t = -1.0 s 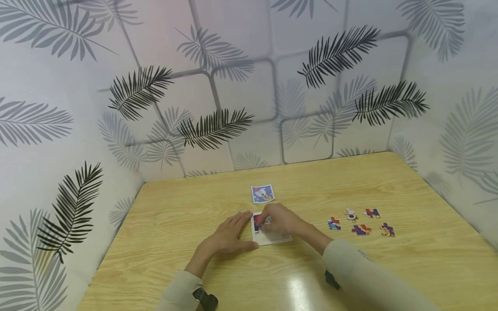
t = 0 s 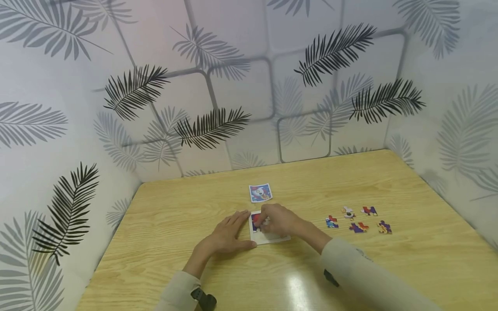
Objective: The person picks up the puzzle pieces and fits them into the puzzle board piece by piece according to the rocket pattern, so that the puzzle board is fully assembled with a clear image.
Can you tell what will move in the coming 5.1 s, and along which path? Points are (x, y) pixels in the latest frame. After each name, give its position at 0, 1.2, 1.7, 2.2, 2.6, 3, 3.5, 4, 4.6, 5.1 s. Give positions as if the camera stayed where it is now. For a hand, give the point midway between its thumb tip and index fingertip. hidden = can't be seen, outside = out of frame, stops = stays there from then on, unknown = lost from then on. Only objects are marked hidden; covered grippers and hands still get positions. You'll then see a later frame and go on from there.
right hand: (260, 223) (276, 212) (290, 211) (305, 208) (317, 204) (329, 201) (339, 202) (344, 206) (340, 208) (336, 207)

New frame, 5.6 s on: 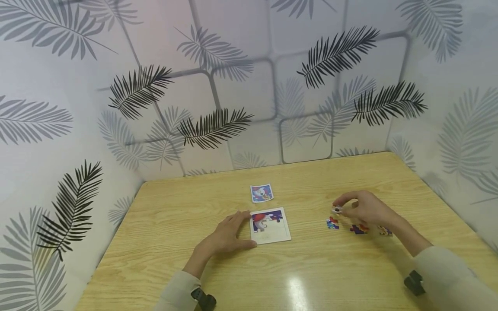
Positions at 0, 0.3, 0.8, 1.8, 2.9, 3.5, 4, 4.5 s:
white puzzle piece with black spot: (337, 210) (331, 209) (315, 210) (288, 218) (268, 224) stops
right hand: (331, 205) (326, 205) (312, 205) (288, 213) (271, 219) stops

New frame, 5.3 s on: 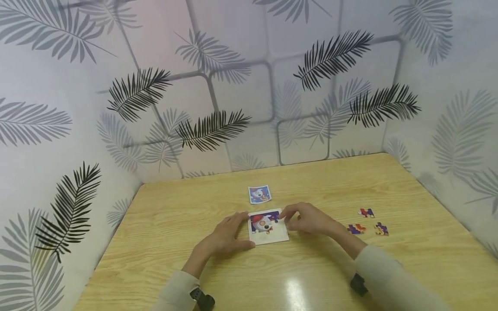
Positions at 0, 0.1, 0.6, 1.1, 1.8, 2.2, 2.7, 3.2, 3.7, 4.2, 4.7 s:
red and purple puzzle piece: (366, 213) (366, 213) (366, 213) (366, 213) (366, 213) (366, 213) (368, 212) (368, 212) (359, 206) (347, 203) (327, 205)
right hand: (283, 217) (285, 217) (302, 214) (316, 210) (338, 206) (349, 207) (360, 206) (360, 208) (353, 203) (342, 202) (324, 203)

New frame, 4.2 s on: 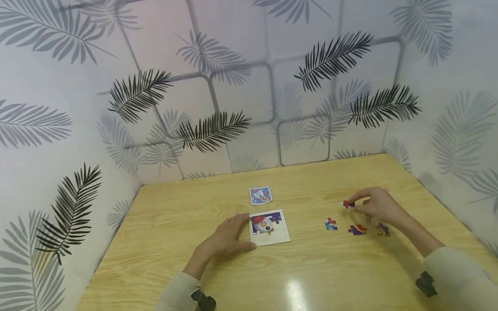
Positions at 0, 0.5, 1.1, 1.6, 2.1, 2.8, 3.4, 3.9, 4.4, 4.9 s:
red and purple puzzle piece: (349, 204) (328, 206) (306, 212) (291, 218) (281, 221) (278, 223) stops
right hand: (343, 203) (325, 204) (305, 210) (290, 215) (283, 218) (279, 222) (280, 222) (280, 222) (280, 221) (293, 212)

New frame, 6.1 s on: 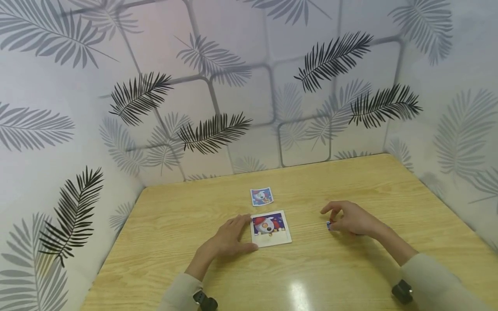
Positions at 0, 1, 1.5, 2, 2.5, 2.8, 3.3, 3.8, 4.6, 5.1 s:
light blue and red puzzle piece: (330, 225) (330, 224) (318, 220) (307, 220) (292, 222) (285, 225) (277, 227) (268, 231) (259, 239) (258, 239)
right hand: (320, 215) (325, 219) (315, 214) (304, 215) (291, 217) (285, 219) (277, 223) (270, 226) (262, 232) (260, 234)

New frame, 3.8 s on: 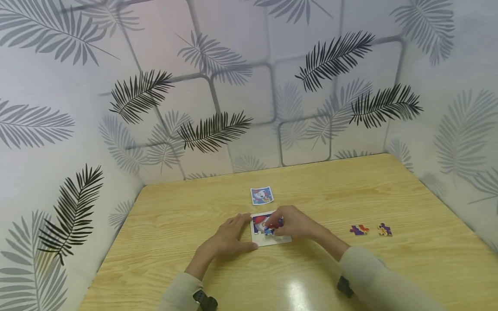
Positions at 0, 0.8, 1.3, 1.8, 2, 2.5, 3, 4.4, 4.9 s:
light blue and red puzzle piece: (268, 230) (259, 238) stops
right hand: (270, 225) (262, 231) (260, 234) (261, 233) (261, 233) (261, 233) (262, 232) (293, 214) (306, 213)

